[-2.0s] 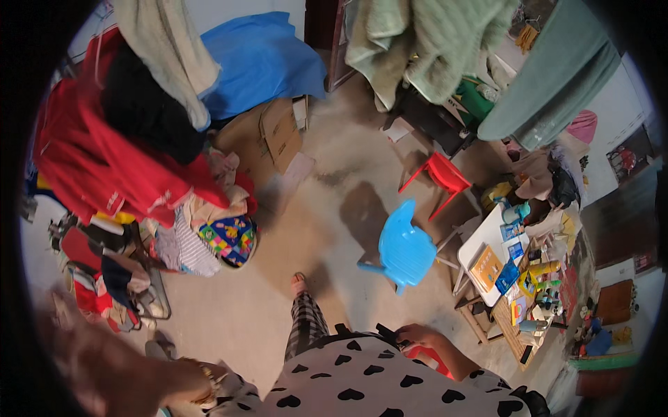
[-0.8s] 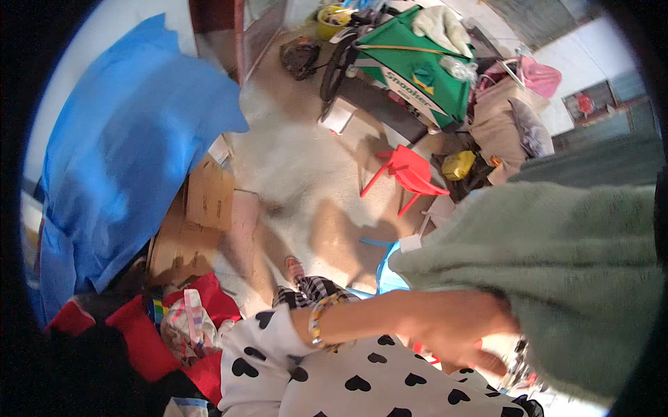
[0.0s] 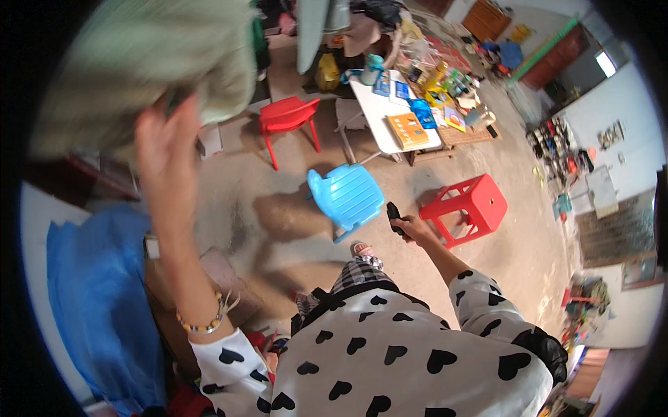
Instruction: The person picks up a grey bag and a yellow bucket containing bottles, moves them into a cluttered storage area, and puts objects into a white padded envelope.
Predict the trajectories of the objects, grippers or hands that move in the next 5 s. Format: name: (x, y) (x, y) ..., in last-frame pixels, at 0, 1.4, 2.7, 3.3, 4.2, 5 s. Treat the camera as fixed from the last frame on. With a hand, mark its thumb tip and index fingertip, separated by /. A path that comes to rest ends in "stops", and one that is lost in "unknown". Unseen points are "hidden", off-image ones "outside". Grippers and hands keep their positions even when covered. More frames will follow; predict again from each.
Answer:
grey bag with orange patch: (150, 137) (150, 137) (150, 137) (150, 137) (150, 137) (142, 121)
light green towel: (151, 73) (144, 18) hidden hidden hidden hidden
left hand: (177, 107)/(166, 93) (161, 26)/(158, 31) (89, 162)/(89, 161) (74, 169)/(73, 171) (100, 200)/(104, 205) (101, 173)/(103, 176)
right hand: (390, 220)/(396, 226) (315, 173)/(312, 173) (137, 127)/(141, 132) (128, 124)/(130, 127) (154, 126)/(158, 125) (145, 109)/(147, 109)

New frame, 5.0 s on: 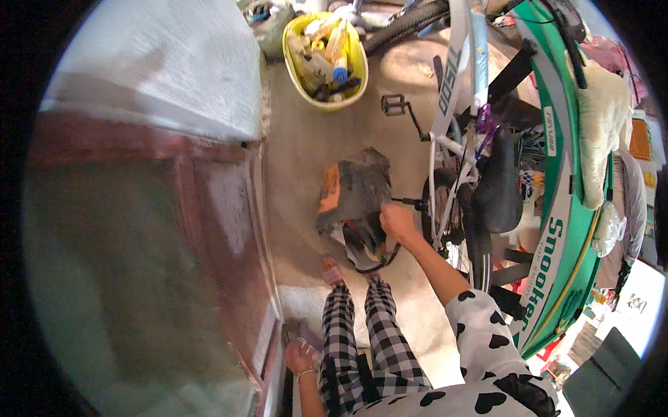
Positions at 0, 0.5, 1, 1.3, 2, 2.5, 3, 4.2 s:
grey bag with orange patch: (355, 203) (389, 190) (390, 185) (393, 183) (398, 200) (393, 229) (409, 297) (438, 372)
yellow bucket of bottles: (325, 60) (325, 60) (325, 60) (336, 66) (324, 77) (320, 107) (319, 163) (353, 282)
left hand: (297, 343)/(296, 337) (299, 229)/(297, 228) (324, 120)/(323, 126) (333, 109)/(332, 117) (302, 127)/(299, 133) (292, 146)/(295, 157) (278, 190)/(282, 198) outside
right hand: (392, 214)/(395, 213) (412, 214)/(416, 215) (425, 216)/(428, 215) (430, 219)/(432, 219) (435, 240)/(439, 241) (418, 287)/(419, 287) (415, 340)/(416, 337) (435, 407)/(433, 406)

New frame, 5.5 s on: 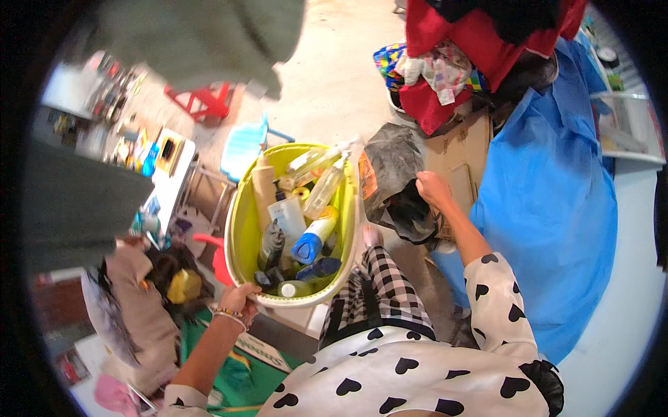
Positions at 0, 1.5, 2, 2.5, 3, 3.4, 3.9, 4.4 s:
grey bag with orange patch: (395, 179) (333, 14) (341, 3) outside outside outside outside outside
yellow bucket of bottles: (294, 222) (231, 46) (228, 57) (239, 24) (249, 4) outside outside (301, 2)
left hand: (252, 284)/(254, 289) (194, 76)/(193, 77) (209, 70)/(214, 71) (221, 31)/(226, 34) (231, 8)/(235, 10) outside outside (286, 4)/(285, 5)
right hand: (420, 180)/(423, 181) (344, 17)/(346, 20) outside/(357, 1) outside outside outside outside outside

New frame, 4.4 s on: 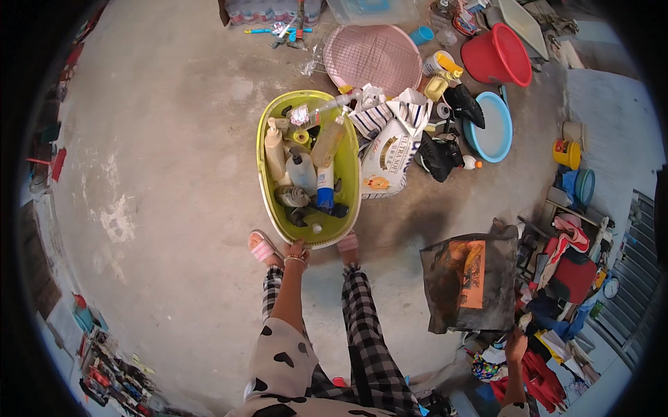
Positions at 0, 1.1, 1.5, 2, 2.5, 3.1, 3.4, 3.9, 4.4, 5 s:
grey bag with orange patch: (470, 281) (293, 137) hidden hidden hidden hidden hidden hidden hidden hidden
yellow bucket of bottles: (309, 169) (325, 170) (325, 170) (325, 170) (325, 170) hidden hidden hidden hidden hidden
left hand: (302, 237)/(297, 236) (184, 306)/(187, 300) (100, 236)/(107, 232) (69, 94)/(67, 97) unknown
right hand: (515, 333)/(514, 333) (601, 267)/(600, 265) unknown

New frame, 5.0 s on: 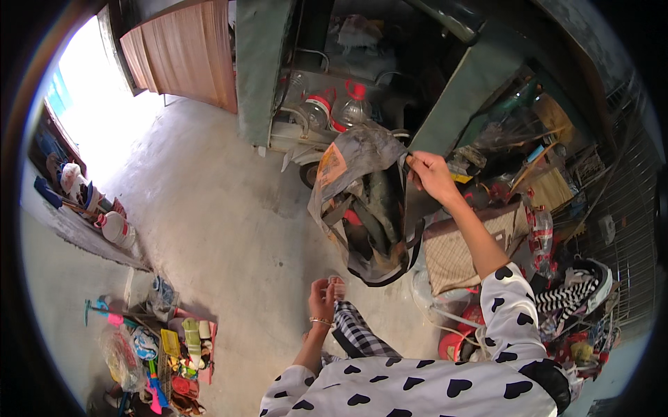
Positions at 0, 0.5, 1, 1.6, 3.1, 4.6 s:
grey bag with orange patch: (363, 203) (355, 87) (375, 56) (398, 63) hidden hidden
left hand: (331, 285)/(327, 283) (320, 209)/(320, 210) (307, 112)/(307, 109) (298, 115)/(293, 116) (295, 114)/(293, 114) (451, 321)/(441, 342)
right hand: (409, 158)/(411, 171) (386, 49)/(389, 57) (410, 17)/(406, 16) (414, 35)/(416, 37) (389, 56)/(382, 60) outside

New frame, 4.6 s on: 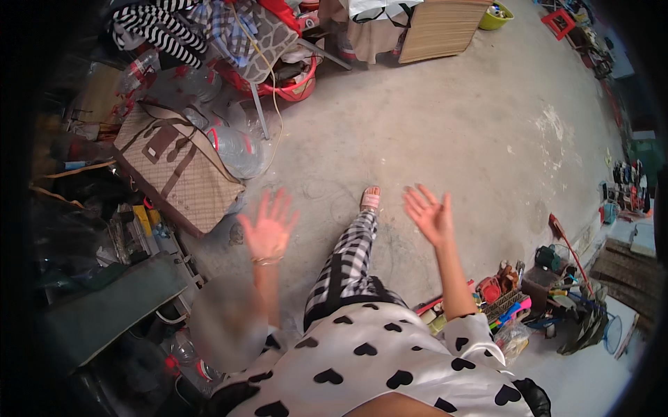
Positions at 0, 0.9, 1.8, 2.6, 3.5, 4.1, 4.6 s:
left hand: (232, 216)/(264, 191) (437, 114)/(428, 119) (517, 39)/(514, 42) (498, 2)/(497, 3) (485, 2)/(486, 6) stops
right hand: (451, 194)/(422, 187) (554, 171)/(546, 171) (576, 111)/(576, 116) (548, 13)/(551, 20) outside outside outside

